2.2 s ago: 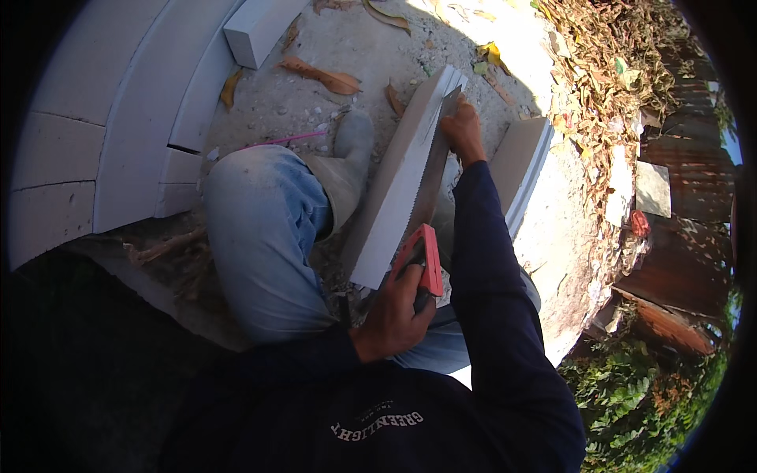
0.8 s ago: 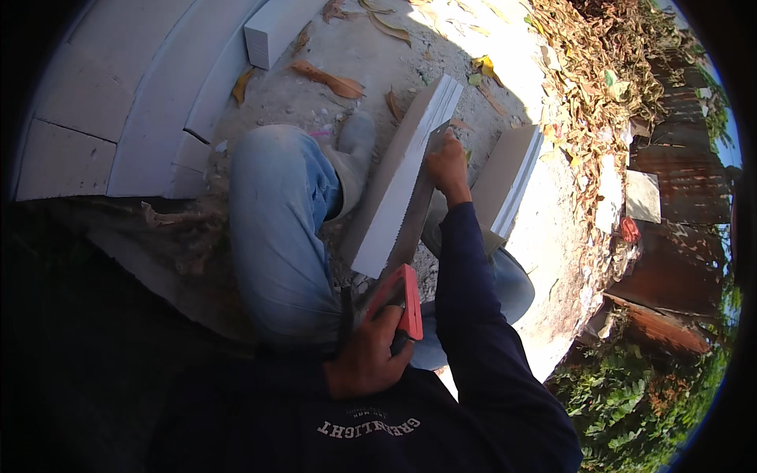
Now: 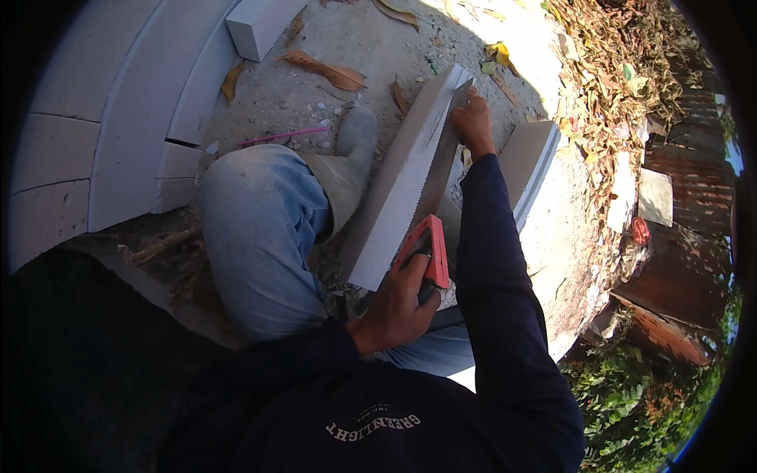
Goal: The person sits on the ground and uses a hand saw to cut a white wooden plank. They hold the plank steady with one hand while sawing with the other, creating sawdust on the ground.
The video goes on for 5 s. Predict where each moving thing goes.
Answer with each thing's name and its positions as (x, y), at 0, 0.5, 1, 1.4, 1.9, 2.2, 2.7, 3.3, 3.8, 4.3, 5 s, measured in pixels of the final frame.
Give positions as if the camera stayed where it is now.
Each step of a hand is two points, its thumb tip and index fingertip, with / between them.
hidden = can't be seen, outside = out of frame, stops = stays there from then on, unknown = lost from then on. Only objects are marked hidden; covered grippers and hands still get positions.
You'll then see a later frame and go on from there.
hand saw with red handle: (431, 199) (431, 197) (411, 244) (399, 275) (436, 225) (438, 216) (437, 218) (422, 256) (423, 262) (436, 218) (422, 252)
left hand: (437, 294)/(433, 275) (438, 282)/(433, 265) (417, 346)/(412, 329) (397, 387)/(396, 368) (443, 321)/(444, 299) (448, 313)/(448, 287) (450, 316)/(448, 291) (432, 354)/(432, 329) (425, 371)/(426, 347) (444, 317)/(447, 284) (431, 355)/(429, 332)
right hand: (457, 108)/(469, 91) (457, 107)/(467, 92) (433, 146)/(450, 124) (428, 175)/(446, 149) (466, 133)/(479, 110) (463, 126)/(476, 104) (460, 126)/(466, 113) (443, 153)/(453, 136) (459, 158)/(469, 132) (460, 127)/(472, 106) (445, 154)/(455, 137)

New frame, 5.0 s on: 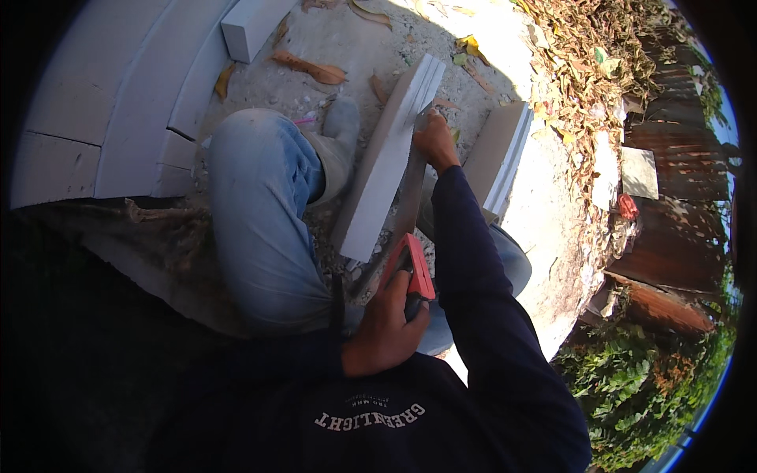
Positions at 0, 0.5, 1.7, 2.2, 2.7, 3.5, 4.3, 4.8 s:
hand saw with red handle: (407, 213) (410, 211) (408, 217) (404, 226) (373, 51) (375, 53) (429, 121) (423, 134)
long white grooved plank: (386, 156) (386, 156) (386, 156) (386, 156) (380, 152) (397, 111) (406, 100) (406, 100)
left hand: (425, 302)/(420, 278) (421, 309)/(419, 284) (427, 309)/(423, 275) (401, 333)/(399, 314) (362, 124)/(355, 116) (359, 133)/(353, 125) (438, 189)/(440, 164) (442, 198)/(434, 182)
right hand: (421, 130)/(429, 115) (431, 126)/(442, 104) (420, 135)/(427, 120) (442, 115)/(455, 105) (386, 221)/(367, 226) (378, 189)/(368, 178) (455, 55)/(465, 58) (442, 62)/(441, 58)

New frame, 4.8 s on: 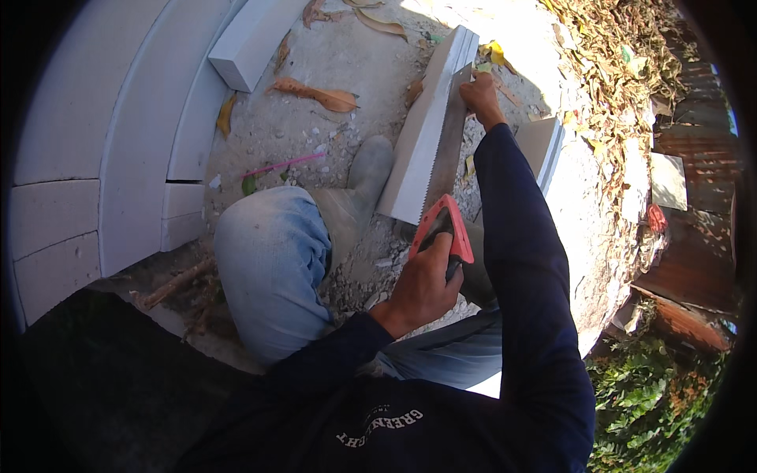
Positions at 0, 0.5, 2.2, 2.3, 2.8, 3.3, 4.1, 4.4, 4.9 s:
hand saw with red handle: (442, 180) (449, 175) (450, 189) (451, 188) (448, 183) (444, 199) (450, 189) (451, 180) (447, 180)
left hand: (459, 267)/(452, 250) (478, 251)/(471, 232) (472, 284)/(465, 252) (472, 282)/(464, 252) (471, 273)/(463, 246) (462, 294)/(454, 269) (465, 291)/(459, 267) (464, 269)/(459, 249) (463, 261)/(457, 243)
right hand: (464, 84)/(463, 77) (457, 74)/(460, 76) (464, 84)/(466, 81) (463, 82)/(465, 80) (464, 82)/(463, 82) (457, 94)/(461, 93) (468, 83)/(471, 82) (467, 78)/(469, 78) (460, 78)/(463, 79)

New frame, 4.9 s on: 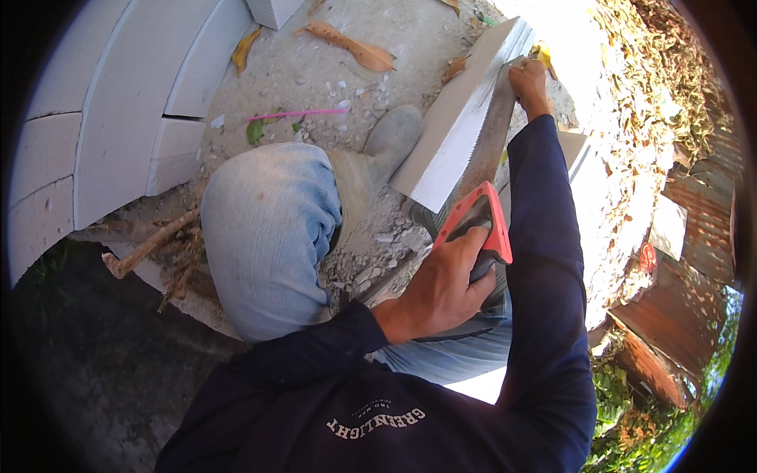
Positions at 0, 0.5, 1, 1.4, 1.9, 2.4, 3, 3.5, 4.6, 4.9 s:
hand saw with red handle: (480, 171) (463, 211) (444, 241) (487, 195) (495, 186) (479, 212) (463, 236) (487, 190) (449, 245) (476, 207)
left hand: (490, 268)/(488, 248) (473, 330)/(467, 307) (432, 367)/(433, 350) (490, 302)/(489, 277) (508, 286)/(502, 263) (485, 322)/(479, 299) (460, 354)/(459, 334) (495, 294)/(492, 270) (442, 363)/(443, 344) (472, 321)/(473, 299)
right hand: (512, 69)/(514, 71) (493, 96)/(497, 95) (500, 111)/(502, 105) (525, 87)/(528, 80) (518, 85)/(519, 82) (509, 99)/(512, 96) (511, 119)/(512, 113) (523, 85)/(521, 82) (499, 123)/(503, 113) (516, 101)/(517, 91)

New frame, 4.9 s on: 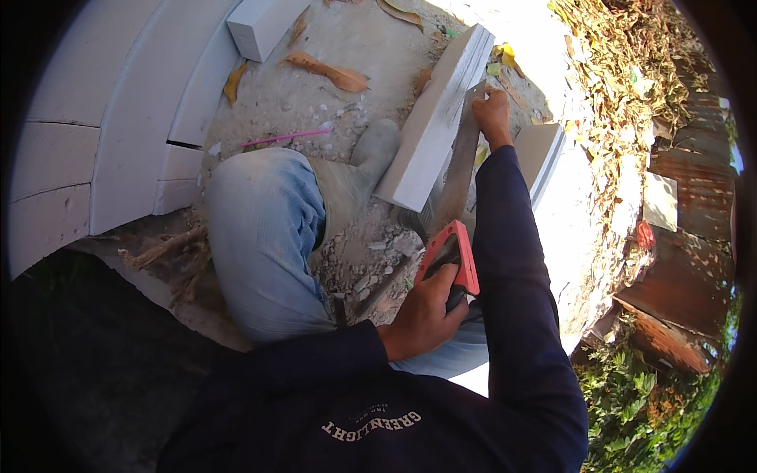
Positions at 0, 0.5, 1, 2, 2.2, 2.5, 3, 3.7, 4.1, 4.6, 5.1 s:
hand saw with red handle: (454, 199) (458, 189) (438, 233) (439, 206) (436, 229) (425, 258) (417, 273) (439, 225) (443, 222) (432, 256) (422, 264)
left hand: (463, 299)/(460, 277) (471, 278)/(465, 256) (442, 341)/(441, 320) (453, 302)/(445, 283) (450, 331)/(439, 309) (436, 367)/(426, 347) (429, 387)/(424, 367) (448, 324)/(440, 309) (456, 318)/(446, 301) (441, 363)/(434, 347) (423, 372)/(418, 357)
right hand: (481, 101)/(481, 92) (478, 94)/(479, 91) (466, 127)/(468, 119) (463, 100)/(466, 99) (456, 115)/(462, 113) (452, 142)/(456, 137) (453, 147)/(456, 141) (471, 108)/(475, 96) (466, 107)/(470, 104) (452, 133)/(458, 130) (462, 137)/(463, 133)

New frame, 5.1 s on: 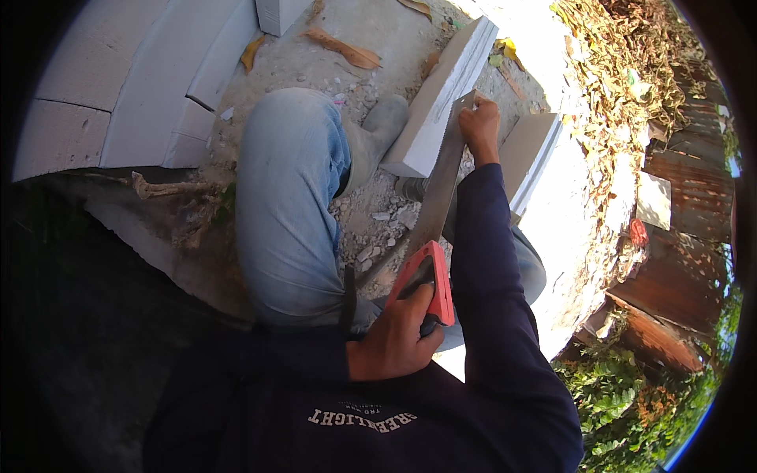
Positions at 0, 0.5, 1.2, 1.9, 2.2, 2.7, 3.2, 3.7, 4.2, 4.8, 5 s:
hand saw with red handle: (432, 220) (446, 178) (429, 222) (444, 204) (448, 189) (449, 192) (431, 235) (444, 204) (452, 192) (449, 202) (436, 224)
left hand: (437, 322)/(432, 306) (461, 268)/(453, 251) (445, 322)/(437, 299) (454, 304)/(455, 285) (462, 280)/(459, 262) (470, 280)/(463, 262) (442, 336)/(437, 317) (450, 306)/(452, 285) (465, 282)/(462, 264) (465, 294)/(467, 266) (454, 322)/(453, 298)
right hand: (467, 111)/(468, 108) (474, 86)/(472, 80) (453, 117)/(457, 116) (475, 103)/(475, 98) (475, 97)/(476, 95) (470, 100)/(473, 100) (459, 131)/(461, 131) (475, 106)/(476, 103) (477, 97)/(478, 98) (468, 107)/(471, 107) (458, 122)/(461, 122)

